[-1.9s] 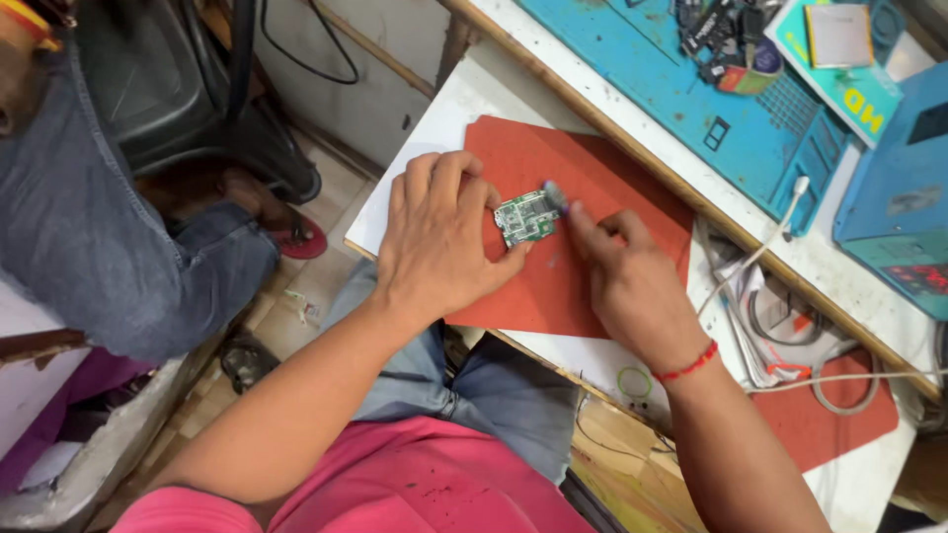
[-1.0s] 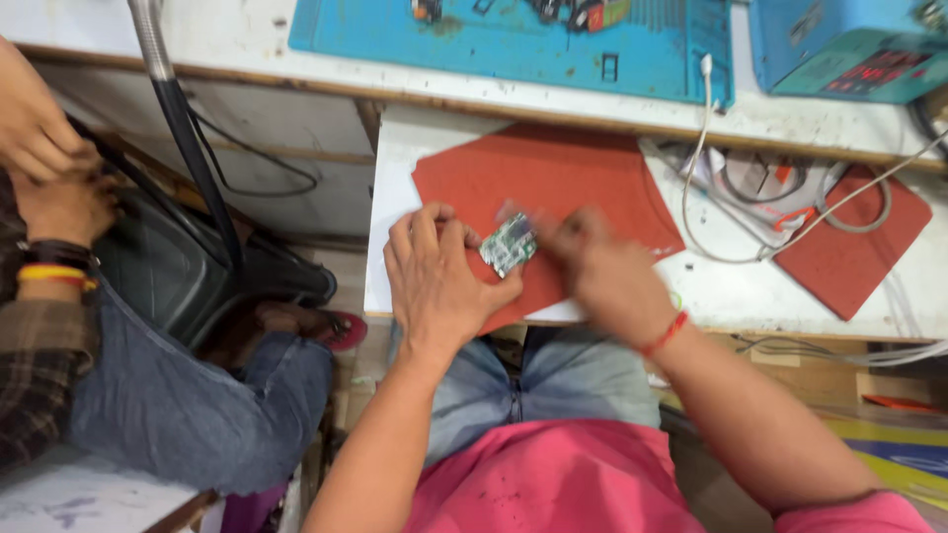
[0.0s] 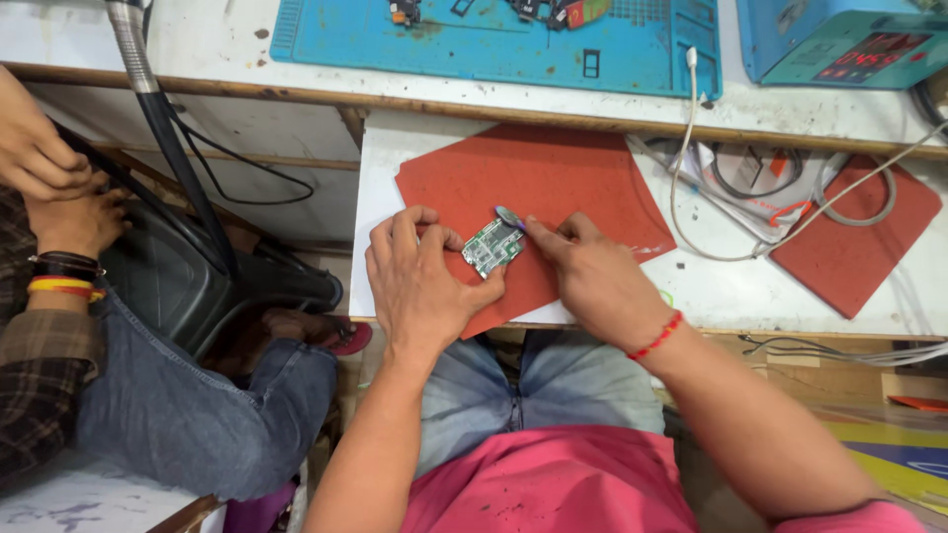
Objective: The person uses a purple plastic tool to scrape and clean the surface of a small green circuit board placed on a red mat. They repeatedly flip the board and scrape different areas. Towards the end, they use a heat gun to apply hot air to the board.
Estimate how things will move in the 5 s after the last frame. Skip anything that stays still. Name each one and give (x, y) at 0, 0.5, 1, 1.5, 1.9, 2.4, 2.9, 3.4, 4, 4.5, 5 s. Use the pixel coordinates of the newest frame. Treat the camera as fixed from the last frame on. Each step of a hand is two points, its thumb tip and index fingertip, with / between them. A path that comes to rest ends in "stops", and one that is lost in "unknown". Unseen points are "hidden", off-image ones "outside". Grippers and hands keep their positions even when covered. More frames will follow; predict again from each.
small green circuit board: (492, 247) (492, 243) (490, 236) (491, 238) (490, 236) (489, 240) (498, 222) (488, 210) (488, 210) (488, 210) (481, 211)
purple toothbrush: (523, 227) (515, 248) (517, 209) (511, 244) (527, 217) (524, 231) (502, 191) (543, 179) (513, 258) (502, 242) (459, 257)
left hand: (494, 271)/(455, 252) (493, 267)/(451, 247) (495, 273)/(456, 242) (491, 273)/(464, 238) (489, 272)/(460, 245) (484, 271)/(450, 241) (494, 253)/(468, 216) (555, 229)/(536, 195) (482, 286)/(488, 270) (497, 272)/(491, 239) (455, 297)/(444, 251)
right hand: (565, 262)/(533, 220) (538, 275)/(500, 234) (562, 264)/(518, 223) (566, 260)/(514, 224) (583, 267)/(529, 227) (570, 242)/(518, 231) (553, 207)/(524, 182) (546, 190)/(548, 167) (537, 241)/(545, 226) (534, 218)/(521, 198) (510, 235)/(494, 181)

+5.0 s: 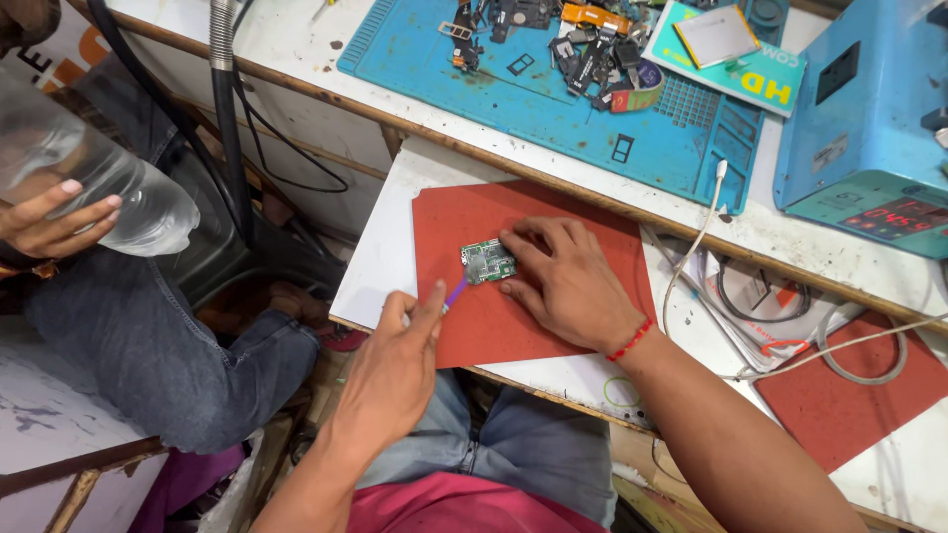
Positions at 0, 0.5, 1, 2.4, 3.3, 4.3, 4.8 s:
small green circuit board: (487, 261) (497, 269) (504, 261) (497, 272) (499, 266) (505, 244) (496, 258)
purple toothbrush: (453, 296) (465, 297) (477, 298) (469, 281) (477, 278) (494, 272) (475, 252)
left hand: (437, 332)/(442, 287) (448, 330)/(453, 306) (452, 328)/(466, 287) (441, 322)/(466, 280) (453, 313)/(470, 277) (457, 327)/(474, 287) (448, 300)/(458, 260)
right hand: (508, 291)/(509, 237) (510, 295)/(511, 244) (518, 290)/(525, 246) (532, 287)/(524, 257) (531, 284)/(525, 253) (536, 268)/(529, 237) (541, 249)/(549, 193)

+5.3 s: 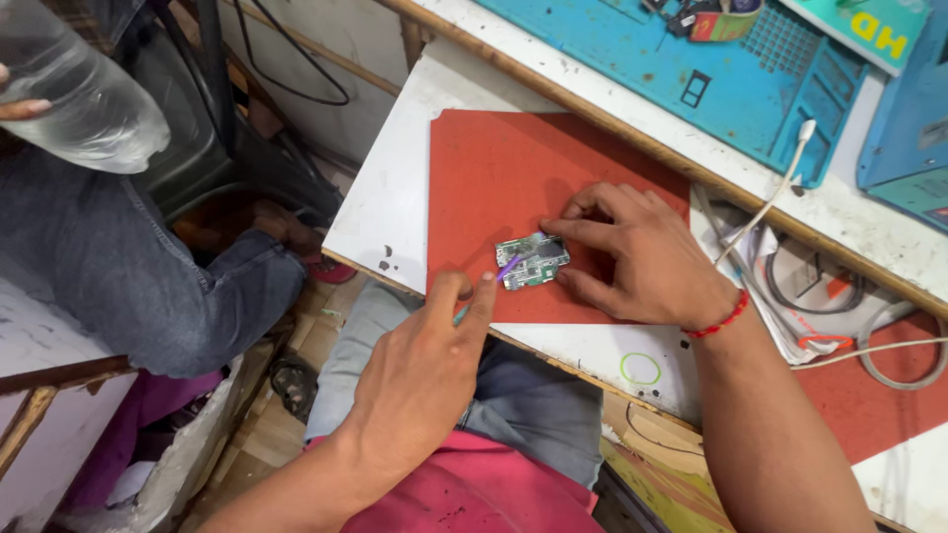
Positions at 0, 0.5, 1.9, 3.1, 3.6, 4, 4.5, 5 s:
small green circuit board: (532, 261) (529, 248) (526, 232) (537, 231) (536, 234) (536, 235) (531, 241) (536, 233)
purple toothbrush: (502, 272) (501, 242) (509, 239) (507, 228) (509, 232) (526, 265) (532, 284) (527, 258)
left hand: (453, 343)/(478, 284) (463, 301)/(480, 249) (476, 305)/(491, 254) (475, 305)/(494, 249) (470, 312)/(493, 257) (473, 316)/(497, 256) stops
right hand: (565, 276)/(547, 231) (563, 250)/(567, 217) (562, 256)/(565, 224) (577, 260)/(574, 223) (576, 261)/(574, 223) (579, 264)/(573, 225) (577, 263)/(573, 223) (586, 256)/(578, 224)

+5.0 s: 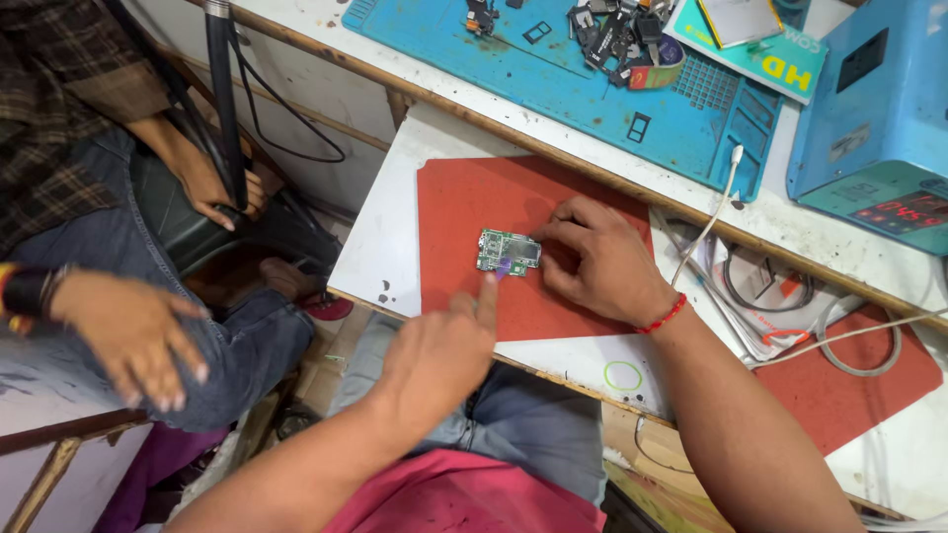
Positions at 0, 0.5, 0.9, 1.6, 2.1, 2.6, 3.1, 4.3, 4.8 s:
small green circuit board: (508, 252) (512, 258) (512, 258) (507, 265) (505, 263) (497, 272) (503, 268) (493, 258) (496, 266)
purple toothbrush: (499, 271) (484, 279) (565, 283) (482, 284) (533, 256) (527, 264) (519, 267) hidden hidden
left hand: (461, 324)/(475, 274) (474, 300)/(494, 279) (468, 286)/(456, 221) (479, 277)/(457, 238) (477, 291)/(457, 251) (479, 302)/(461, 263) (474, 301)/(453, 264) (471, 282)/(450, 240) (472, 283)/(460, 229)
right hand: (549, 264)/(540, 237) (492, 319)/(494, 293) (577, 317)/(571, 287) (527, 321)/(491, 261) (569, 312)/(539, 259) (550, 339)/(518, 286) (546, 333)/(506, 282) unknown

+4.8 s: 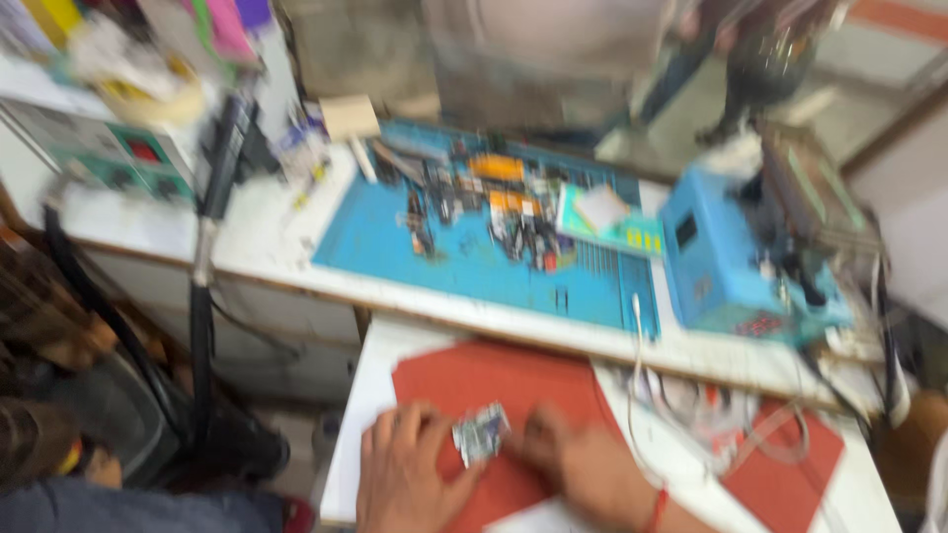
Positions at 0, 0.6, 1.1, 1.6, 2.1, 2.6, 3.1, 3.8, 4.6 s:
purple toothbrush: hidden (502, 415) (502, 425) (499, 444) (486, 466) (488, 458) (511, 436) (498, 430) (481, 471)
left hand: (478, 462)/(455, 412) (470, 479)/(444, 436) (481, 475)/(449, 436) (481, 467)/(454, 436) (478, 469)/(454, 435) (477, 474)/(447, 442) (477, 470)/(453, 436) (474, 470)/(452, 422) (476, 473)/(452, 428)
right hand: (554, 442)/(506, 400) (547, 468)/(506, 431) (554, 474)/(512, 430) (549, 481)/(515, 434) (540, 487)/(502, 444) (529, 480)/(496, 442) (553, 489)/(518, 443) (538, 484)/(500, 438) (538, 468)/(494, 439)

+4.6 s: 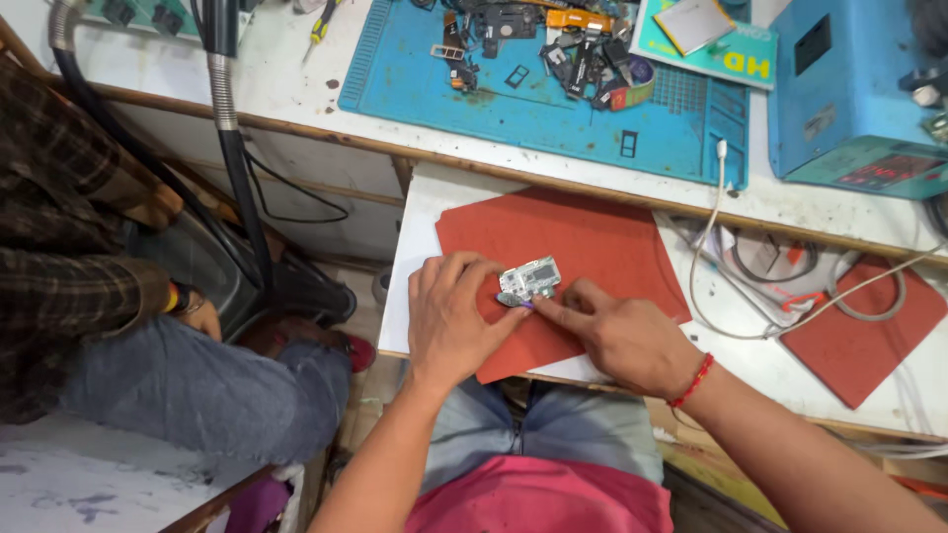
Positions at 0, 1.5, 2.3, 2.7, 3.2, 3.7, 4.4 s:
small green circuit board: (529, 280) (530, 274) (530, 268) (521, 271) (524, 264) (528, 266) (550, 266)
purple toothbrush: (529, 303) (539, 292) (555, 273) (540, 245) (531, 276) (539, 276) (740, 94)
black hot air gun with hose: (219, 27) (219, 27) (219, 27) hidden hidden hidden outside
left hand: (522, 305)/(499, 262) (522, 300)/(499, 263) (525, 299)/(496, 270) (523, 296)/(491, 267) (527, 290)/(491, 263) (526, 290)/(492, 263) (241, 15)/(204, 13)
right hand: (588, 304)/(543, 274) (600, 313)/(561, 272) (596, 324)/(564, 270) (594, 260)/(551, 229) (595, 286)/(548, 253) (591, 284)/(546, 255) (666, 168)/(692, 122)

